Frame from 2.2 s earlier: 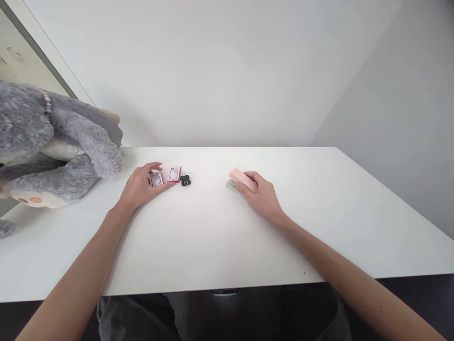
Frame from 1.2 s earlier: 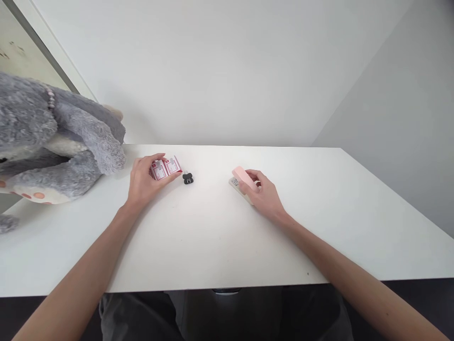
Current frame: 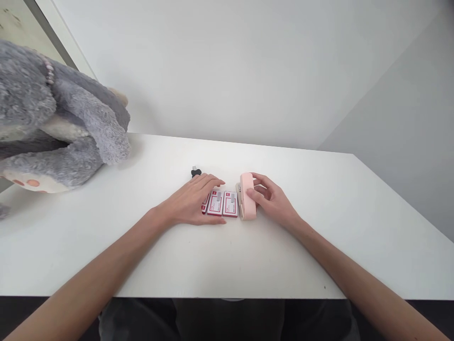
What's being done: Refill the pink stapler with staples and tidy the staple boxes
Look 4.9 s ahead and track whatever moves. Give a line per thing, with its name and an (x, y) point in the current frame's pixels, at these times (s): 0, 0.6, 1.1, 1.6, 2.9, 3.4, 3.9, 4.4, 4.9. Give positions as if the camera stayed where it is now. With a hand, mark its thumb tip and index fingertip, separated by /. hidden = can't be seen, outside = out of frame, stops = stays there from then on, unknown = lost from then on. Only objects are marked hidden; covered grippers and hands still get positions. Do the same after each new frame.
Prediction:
red and white staple box: (230, 204) (230, 204) (230, 204) (230, 204) (230, 204) (230, 204) (230, 204) (236, 215) (233, 215)
red and white staple box: (215, 203) (216, 194) (231, 212) stops
red and white staple box with barcode: (205, 205) (201, 197) (201, 198) (201, 199) (229, 198) (232, 198) stops
left hand: (224, 224)/(226, 188) (219, 210)/(214, 189) (227, 200)/(228, 181) (210, 220)/(210, 189) (227, 195)/(224, 177) (233, 202)/(230, 186) (226, 224)/(225, 185) (232, 225)/(231, 193) (196, 176)/(201, 161)

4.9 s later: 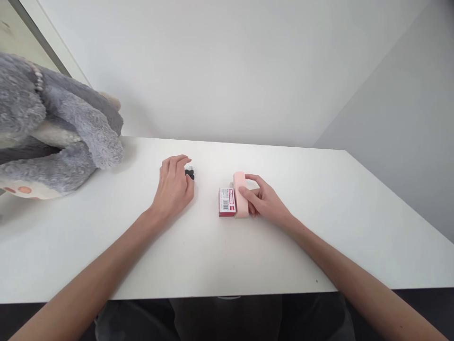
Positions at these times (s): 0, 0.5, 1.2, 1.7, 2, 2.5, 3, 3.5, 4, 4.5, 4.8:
pink stapler: (240, 194) (240, 194) (241, 195) (240, 194) (240, 195) (241, 191) (242, 188) (272, 186) (313, 178) (322, 179) (324, 184)
black binder clips: (189, 173) (204, 180) (220, 185) (226, 184) (226, 185) (229, 185) (231, 185) (254, 184) (282, 182) (312, 180) (302, 177)
left hand: (189, 178)/(194, 163) (195, 192)/(208, 170) (213, 190)/(216, 177) (211, 193)/(219, 178) (196, 182)/(201, 170) (183, 176)/(180, 165) (182, 179)/(180, 166) (184, 179)/(181, 168) stops
right hand: (239, 189)/(239, 180) (240, 188)/(239, 180) (240, 188)/(238, 181) (240, 188)/(238, 181) (245, 183)/(241, 178) (199, 197)/(200, 186) (219, 216)/(217, 209) (246, 204)/(238, 194) (289, 192)/(278, 182) (298, 195)/(289, 187) (284, 208)/(273, 197)

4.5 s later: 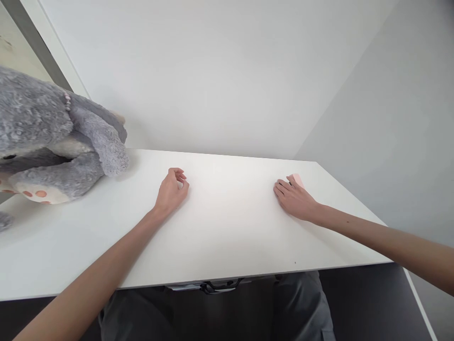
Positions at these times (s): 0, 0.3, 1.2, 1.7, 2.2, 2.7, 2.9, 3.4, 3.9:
red and white staple box: (222, 214) (222, 214) (222, 214) (222, 214) (222, 214) (281, 189) (281, 190) (282, 194) (282, 194)
red and white staple box: (222, 213) (222, 213) (222, 213) (222, 213) (222, 213) (285, 189) stops
red and white staple box with barcode: (222, 201) (222, 201) (222, 201) (222, 201) (222, 201) (292, 188) stops
left hand: (186, 184)/(183, 175) (186, 184)/(185, 175) (193, 187)/(195, 184) (194, 186)/(195, 184) (194, 187)/(196, 186) (195, 187)/(196, 187) (195, 187)/(197, 188) (197, 189)/(199, 189) (193, 193)/(196, 196)
right hand: (281, 197)/(273, 191) (269, 207)/(260, 200) (245, 203)/(237, 190) (275, 201)/(278, 211) (269, 201)/(275, 214) (270, 195)/(271, 206) (270, 196)/(272, 206) (264, 200)/(266, 210) (239, 189)/(239, 195)

